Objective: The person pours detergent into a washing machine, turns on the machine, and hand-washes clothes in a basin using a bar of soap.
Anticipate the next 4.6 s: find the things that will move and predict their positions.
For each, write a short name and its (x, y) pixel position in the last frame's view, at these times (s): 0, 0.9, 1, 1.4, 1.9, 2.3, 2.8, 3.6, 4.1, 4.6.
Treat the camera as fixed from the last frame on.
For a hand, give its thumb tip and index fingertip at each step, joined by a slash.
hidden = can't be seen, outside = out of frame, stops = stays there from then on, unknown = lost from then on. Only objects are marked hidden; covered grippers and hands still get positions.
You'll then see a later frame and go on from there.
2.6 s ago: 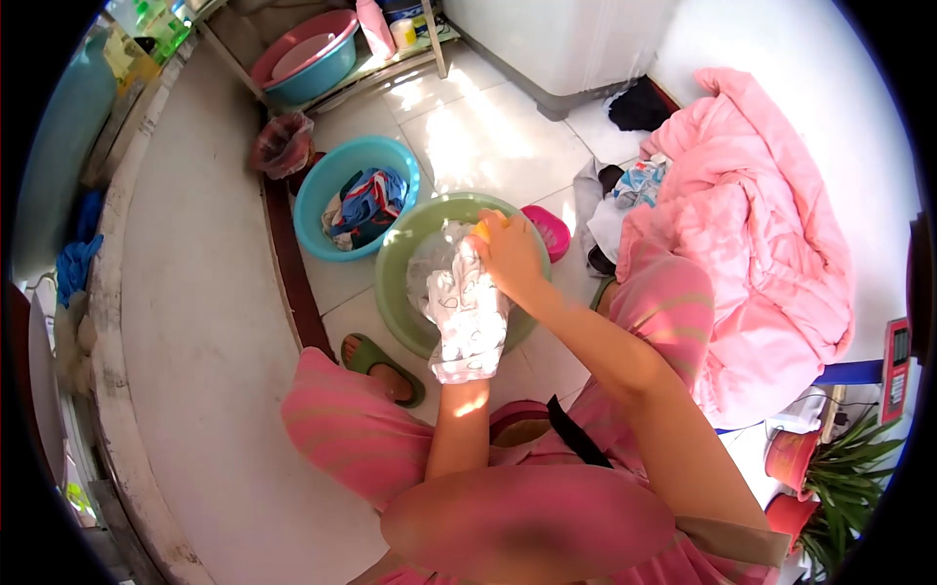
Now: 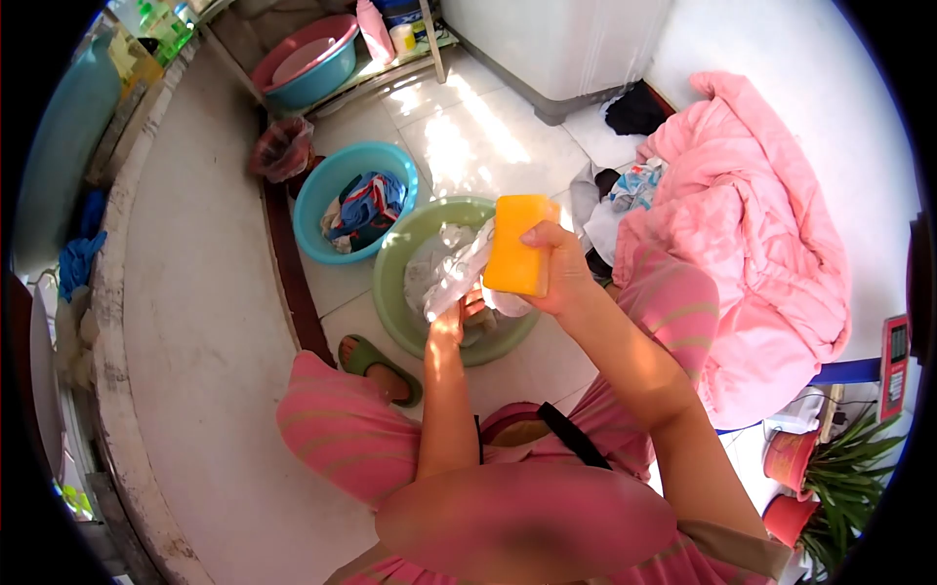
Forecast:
orange bar of soap: (520, 244) (562, 236) (570, 230) (554, 236) (574, 231) (540, 305) (491, 237) (424, 345) (469, 276) (487, 342)
white patterned garment: (461, 275) (481, 272) (464, 279) (470, 285) (490, 269) (461, 292) (432, 294) (446, 270) (444, 307) (409, 310)
left hand: (465, 275)/(472, 274) (431, 275)/(444, 279) (389, 263)/(403, 261) (392, 298)/(378, 294) (471, 306)/(454, 311) (443, 261)/(450, 260) (431, 288)/(420, 257) (429, 360)/(419, 296) (459, 286)/(450, 253) (377, 273)/(379, 257)
right hand: (530, 239)/(500, 220) (584, 233)/(528, 193) (593, 227)/(538, 187) (585, 235)/(521, 191) (609, 226)/(543, 175) (580, 310)/(488, 280) (475, 285)/(486, 232) (421, 322)/(425, 274) (442, 275)/(457, 237) (469, 360)/(441, 330)

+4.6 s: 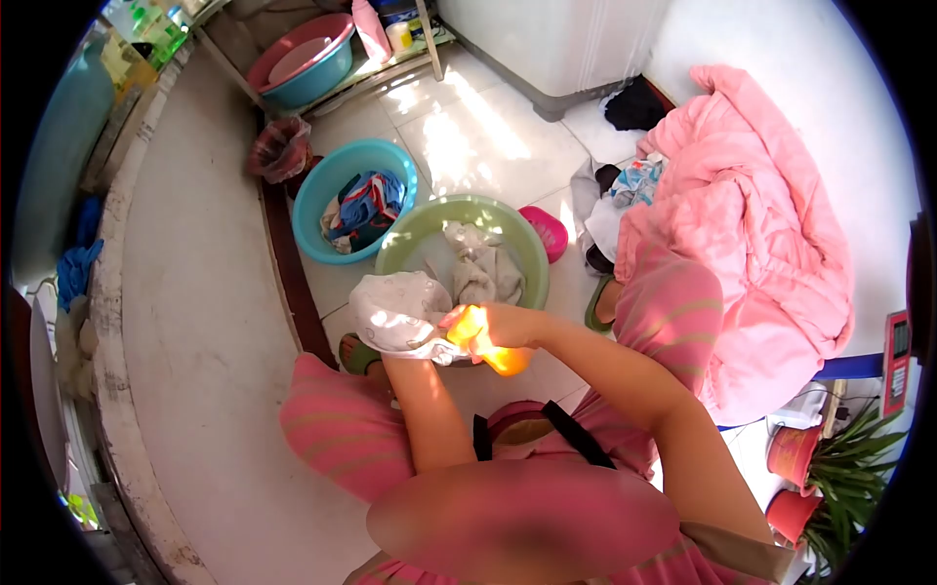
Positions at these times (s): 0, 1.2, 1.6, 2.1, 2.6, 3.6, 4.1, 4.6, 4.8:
orange bar of soap: (489, 342) (488, 229) (497, 229) (442, 343) (484, 251) (507, 303) (420, 285) (464, 238) (441, 283)
white patterned garment: (410, 312) (470, 342) (462, 337) (478, 317) (473, 345) (448, 300) (456, 283) (453, 296) (463, 282)
left hand: (377, 274)/(379, 258) (480, 316)/(475, 290) (466, 304)/(461, 278) (471, 300)/(469, 275) (475, 304)/(475, 281) (424, 270)/(436, 259) (442, 264)/(454, 251) (441, 282)/(456, 268) (438, 282)/(454, 266)
right hand: (472, 361)/(443, 330) (469, 250)/(491, 212) (480, 233)/(499, 222) (438, 336)/(445, 288) (466, 258)/(491, 239) (486, 279)/(467, 286) (422, 291)/(425, 243) (452, 249)/(472, 217) (438, 282)/(449, 242)

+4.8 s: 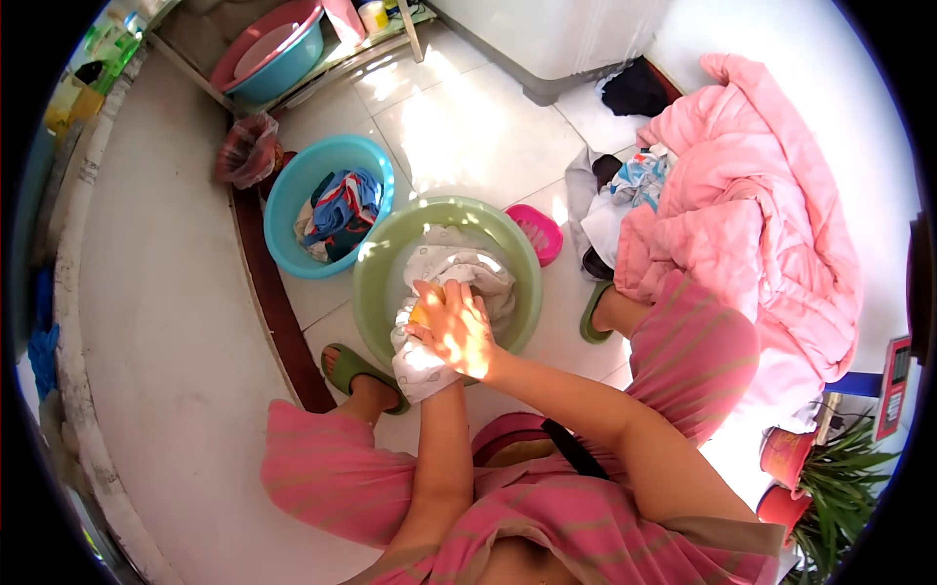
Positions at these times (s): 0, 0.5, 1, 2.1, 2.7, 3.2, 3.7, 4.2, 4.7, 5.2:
orange bar of soap: (422, 314) (526, 224) (535, 235) stops
white patterned garment: (447, 307) (443, 301) (449, 307) (417, 327) (420, 317) (419, 324) (433, 333) (445, 322) (481, 283) (431, 336)
left hand: (419, 309)/(437, 288) (421, 296)/(418, 279) (431, 321)/(414, 302) (418, 306)/(441, 282) (413, 319)/(433, 285) (418, 317)/(437, 293) (401, 324)/(419, 311) (439, 306)/(463, 287) (495, 303)/(447, 275) (377, 257)/(391, 232)
right hand: (418, 315)/(428, 269) (523, 230)/(533, 205) (461, 252)/(466, 235) (396, 354)/(410, 334) (421, 276)/(442, 286) (424, 278)/(445, 287) (416, 337)/(426, 327) (438, 294)/(461, 296) (449, 199)/(457, 207) (430, 334)/(410, 254)

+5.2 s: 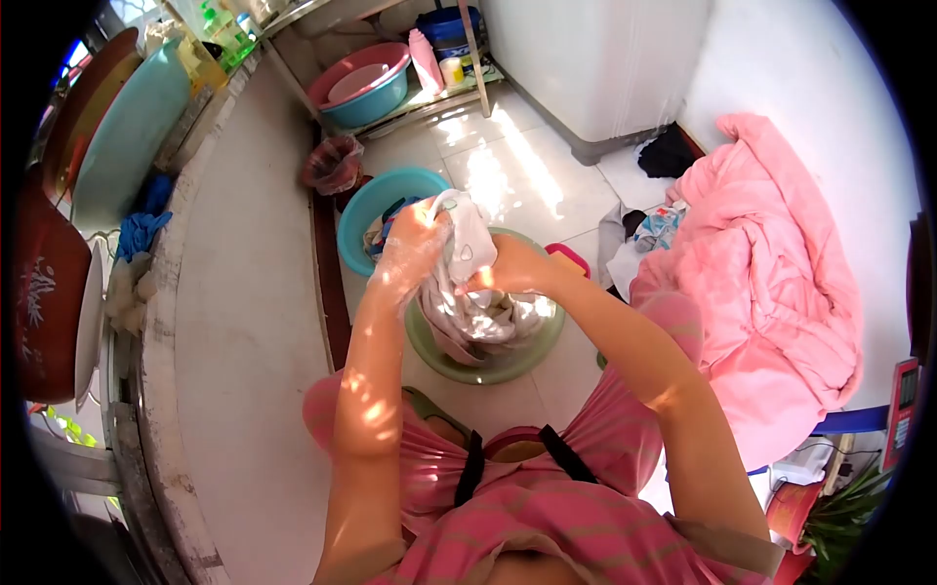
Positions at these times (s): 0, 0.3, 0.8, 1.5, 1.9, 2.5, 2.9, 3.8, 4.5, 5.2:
white patterned garment: (468, 285) (495, 253) (463, 275) (464, 282) (438, 279) (430, 280) (435, 286) (434, 274) (473, 278) (498, 219)
left hand: (445, 217)/(455, 209) (481, 285)/(468, 259) (429, 230)/(455, 236) (421, 223)/(452, 227) (383, 220)/(398, 211) (389, 243)/(419, 239) (411, 244)/(431, 252) (418, 259)/(449, 245) (425, 222)/(447, 217) (431, 231)/(444, 221)
right hand: (468, 284)/(464, 235) (510, 175)/(488, 168) (450, 233)/(463, 222) (462, 231)/(485, 217) (458, 289)/(450, 256) (410, 280)/(405, 239) (410, 284)/(419, 272) (410, 267)/(424, 253) (449, 218)/(466, 203) (532, 145)/(526, 128)

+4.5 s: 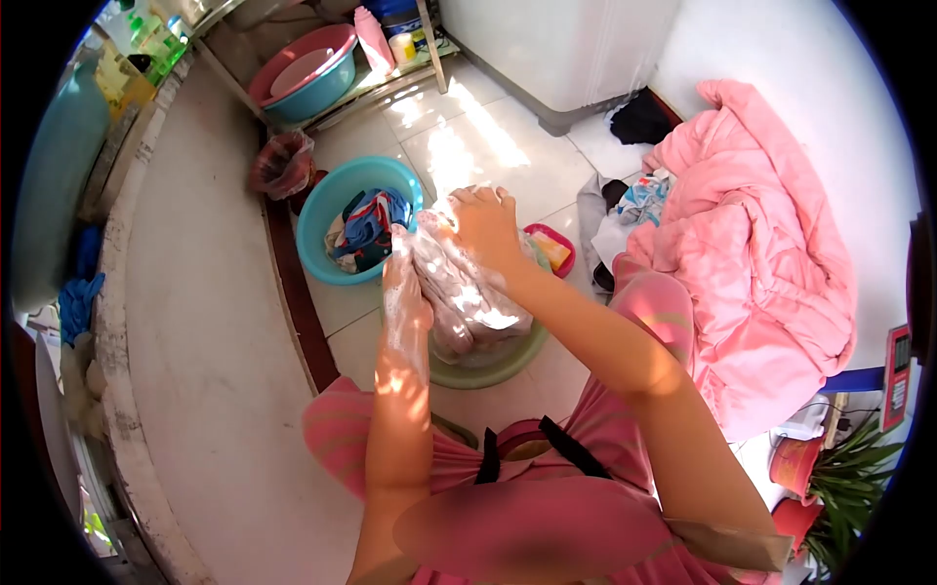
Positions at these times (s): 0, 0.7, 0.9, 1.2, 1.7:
white patterned garment: (464, 290) (491, 221) (447, 279) (437, 260) (437, 281)
left hand: (400, 230)/(424, 220) (408, 241)/(420, 224) (385, 239)/(410, 220) (434, 245)/(449, 231) (445, 247)/(463, 236)
right hand: (428, 223)/(446, 201) (532, 130)/(521, 109) (417, 293)/(414, 270) (418, 271)/(433, 256) (425, 263)/(429, 254)

